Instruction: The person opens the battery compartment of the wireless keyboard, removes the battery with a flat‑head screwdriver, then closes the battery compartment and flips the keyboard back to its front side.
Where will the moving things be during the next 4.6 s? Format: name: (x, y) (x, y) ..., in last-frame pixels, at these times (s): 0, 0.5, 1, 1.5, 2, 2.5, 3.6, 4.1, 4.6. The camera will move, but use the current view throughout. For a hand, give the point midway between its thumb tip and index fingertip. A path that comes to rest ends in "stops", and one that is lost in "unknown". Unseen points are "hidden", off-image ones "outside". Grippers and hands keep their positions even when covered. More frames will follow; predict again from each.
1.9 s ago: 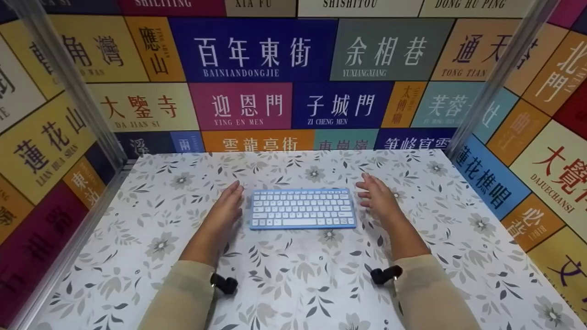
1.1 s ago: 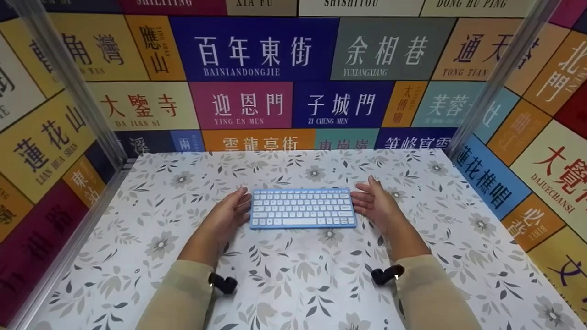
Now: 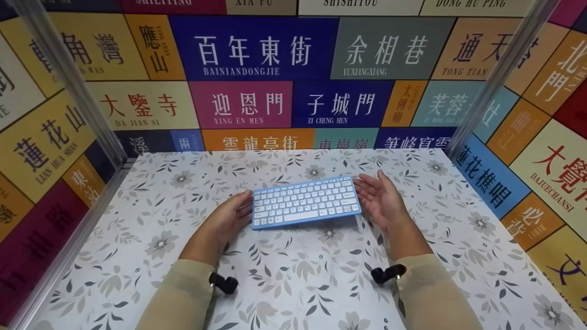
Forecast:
small blue wireless keyboard: (305, 203) (308, 200) (309, 197) (308, 195) (306, 193) (304, 188) (306, 186) (308, 183) (308, 180)
left hand: (257, 188) (261, 188) (262, 190) (264, 192) (265, 192) (268, 193) (284, 190) (285, 171) (289, 143)
right hand: (374, 169) (378, 163) (377, 157) (374, 155) (365, 149) (353, 144) (339, 133) (335, 127) (328, 121)

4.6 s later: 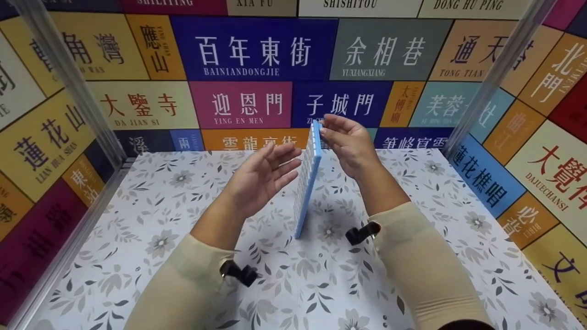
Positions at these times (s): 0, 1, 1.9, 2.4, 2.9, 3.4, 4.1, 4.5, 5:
small blue wireless keyboard: (308, 180) (303, 179) (297, 179) (294, 179) (297, 182) (298, 187) (293, 194) (291, 196) (291, 199)
left hand: (290, 142) (311, 138) (299, 138) (288, 140) (277, 146) (267, 148) (255, 170) (252, 176) (249, 181)
right hand: (327, 121) (315, 119) (306, 145) (302, 149) (302, 152) (301, 156) (304, 162) (331, 166) (352, 175)

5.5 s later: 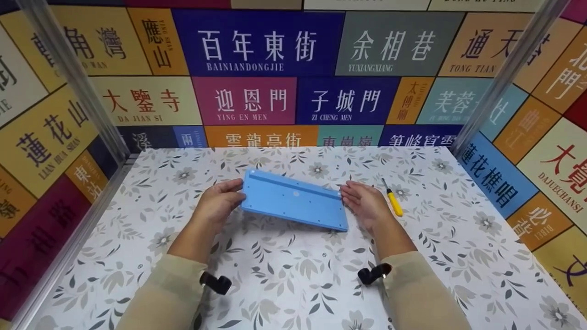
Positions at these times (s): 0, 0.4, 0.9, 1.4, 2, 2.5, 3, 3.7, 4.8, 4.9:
small blue wireless keyboard: (294, 199) (298, 201) (300, 203) (302, 207) stops
left hand: (250, 184) (252, 187) (254, 192) (254, 196) (254, 198) (255, 197) (258, 199) (260, 203) stops
right hand: (355, 179) (358, 178) (361, 177) (362, 178) (362, 179) (363, 178) (360, 173) (346, 180) (339, 188) (338, 188)

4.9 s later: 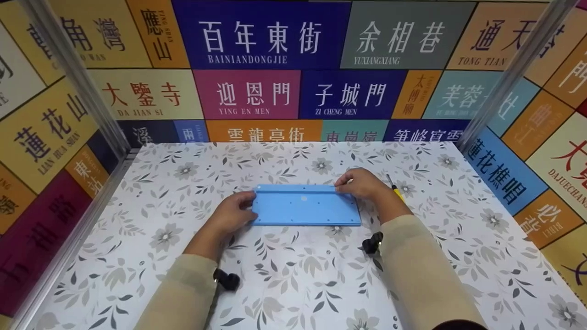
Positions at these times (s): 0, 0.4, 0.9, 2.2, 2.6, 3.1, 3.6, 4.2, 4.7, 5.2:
right hand: (342, 184) (343, 184) (343, 184) (347, 183) (346, 172) (346, 172) (346, 170) (368, 171) (397, 175) (406, 180)

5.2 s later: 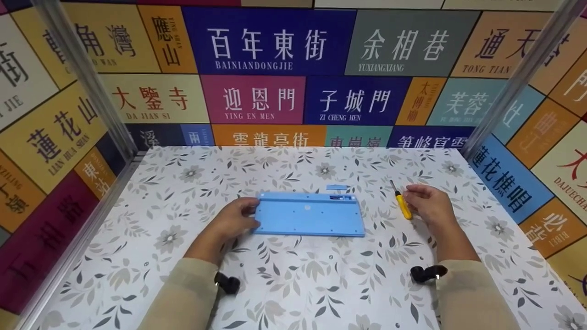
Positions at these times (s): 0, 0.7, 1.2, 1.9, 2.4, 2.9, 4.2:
yellow-handled flat-head screwdriver: (401, 201) (400, 201) (399, 199) (396, 183) (382, 171) (369, 167) (360, 177)
right hand: (410, 186) (405, 196) (407, 196) (411, 175) (399, 160) (389, 148) (369, 156)

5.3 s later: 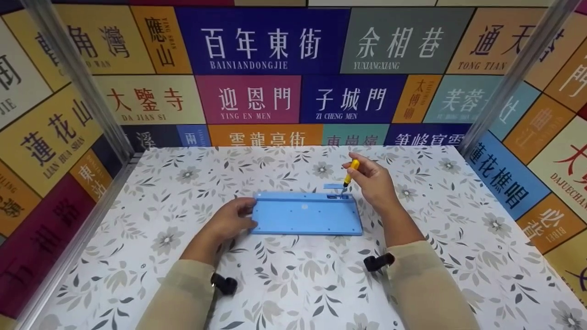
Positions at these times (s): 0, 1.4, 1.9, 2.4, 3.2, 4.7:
yellow-handled flat-head screwdriver: (349, 178) (356, 178) (356, 177) (359, 175) (361, 174) (392, 182)
right hand: (355, 156) (367, 158) (369, 157) (371, 155) (376, 152) (406, 172)

